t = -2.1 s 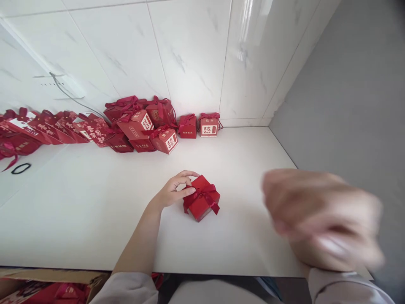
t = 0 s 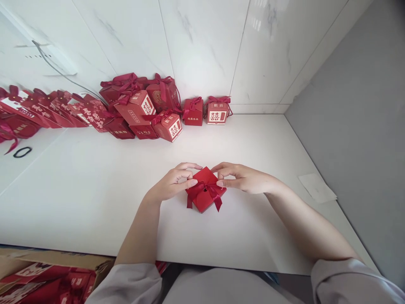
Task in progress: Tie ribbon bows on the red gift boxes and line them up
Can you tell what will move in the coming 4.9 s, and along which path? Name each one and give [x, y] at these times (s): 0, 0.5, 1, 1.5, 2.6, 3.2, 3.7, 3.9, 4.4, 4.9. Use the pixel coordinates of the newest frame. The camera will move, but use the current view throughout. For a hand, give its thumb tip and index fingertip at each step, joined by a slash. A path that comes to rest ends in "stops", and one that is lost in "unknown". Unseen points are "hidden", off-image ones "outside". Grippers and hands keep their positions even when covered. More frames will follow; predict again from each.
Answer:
red gift box with ribbon bow and round emblem: [204, 189] [207, 186] [204, 178] [204, 177] [206, 180] stops
left hand: [197, 180]/[186, 189] [199, 177]/[196, 188] [193, 164]/[190, 178] [195, 164]/[189, 180] [203, 171]/[191, 179] [206, 175]/[191, 179] [206, 173]/[193, 180] stops
right hand: [218, 183]/[223, 189] [220, 166]/[220, 171] [216, 186]/[217, 192] [219, 175]/[220, 184] [235, 162]/[226, 163] [224, 184]/[232, 187] [218, 191]/[227, 193] [219, 183]/[228, 191] [226, 192]/[230, 192] [229, 186]/[235, 193]

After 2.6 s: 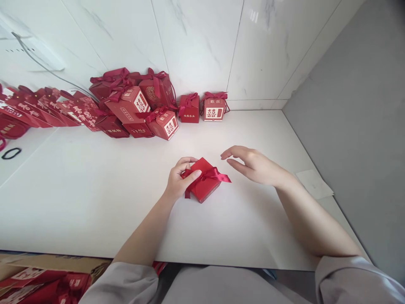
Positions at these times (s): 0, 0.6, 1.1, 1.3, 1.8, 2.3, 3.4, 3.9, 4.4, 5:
left hand: [199, 171]/[187, 179] [202, 174]/[187, 178] [203, 173]/[189, 180] [203, 173]/[190, 181] [204, 173]/[189, 181] [205, 174]/[189, 181] [200, 169]/[193, 183] stops
right hand: [231, 161]/[223, 162] [220, 184]/[229, 187] [215, 191]/[224, 193] [215, 184]/[225, 191] [223, 192]/[227, 191] [226, 186]/[232, 193] [252, 185]/[256, 185] [293, 205]/[259, 198] [298, 208]/[271, 191] [294, 202]/[305, 189]

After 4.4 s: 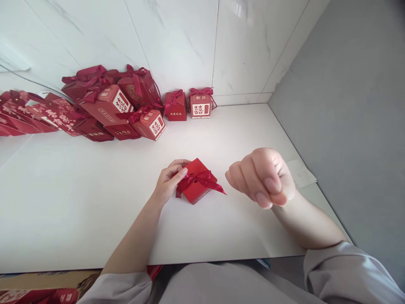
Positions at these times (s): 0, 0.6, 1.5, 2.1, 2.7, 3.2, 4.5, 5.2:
right hand: [271, 204]/[252, 187] [268, 198]/[280, 183] [271, 198]/[280, 182] [270, 206]/[281, 184] [266, 203]/[277, 183] [251, 213]/[283, 211] [256, 213]/[293, 221] [258, 208]/[288, 206]

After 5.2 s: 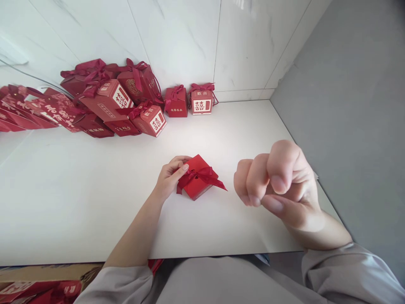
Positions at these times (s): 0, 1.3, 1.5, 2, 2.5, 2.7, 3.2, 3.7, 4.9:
right hand: [260, 204]/[292, 201] [267, 204]/[298, 195] [271, 204]/[295, 190] [268, 200]/[292, 186] [267, 201]/[295, 189] [271, 205]/[300, 193] [273, 201]/[297, 192] [269, 205]/[297, 193] [269, 202]/[286, 181]

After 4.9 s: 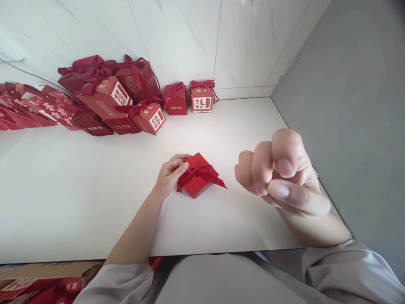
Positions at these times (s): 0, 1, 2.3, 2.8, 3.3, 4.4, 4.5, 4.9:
left hand: [189, 163]/[182, 176] [189, 163]/[181, 176] [189, 163]/[183, 177] [181, 157]/[184, 175] [187, 164]/[186, 177] [184, 161]/[188, 173] stops
right hand: [271, 199]/[289, 178] [268, 191]/[284, 180] [272, 189]/[280, 177] [219, 152]/[214, 154] [206, 176]/[207, 178] [208, 175]/[216, 182] [210, 174]/[219, 181] [216, 173]/[224, 178]

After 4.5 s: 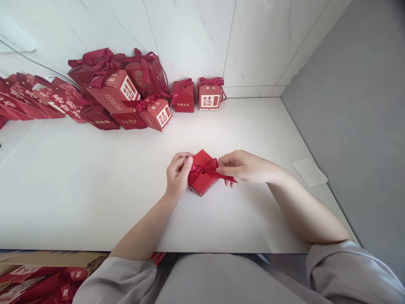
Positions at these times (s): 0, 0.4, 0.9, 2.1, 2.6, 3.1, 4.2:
red gift box with ribbon bow and round emblem: [202, 172] [202, 172] [203, 172] [203, 173] [202, 175] [203, 175] [208, 153]
left hand: [191, 159]/[194, 172] [191, 158]/[194, 169] [188, 157]/[192, 172] [192, 160]/[186, 175] [203, 173]/[195, 174] [196, 167]/[191, 177] [201, 164]/[196, 146]
right hand: [218, 173]/[227, 180] [224, 172]/[232, 177] [224, 173]/[239, 177] [215, 166]/[221, 173] [210, 161]/[212, 170] [211, 154]/[213, 168] [217, 160]/[210, 142]

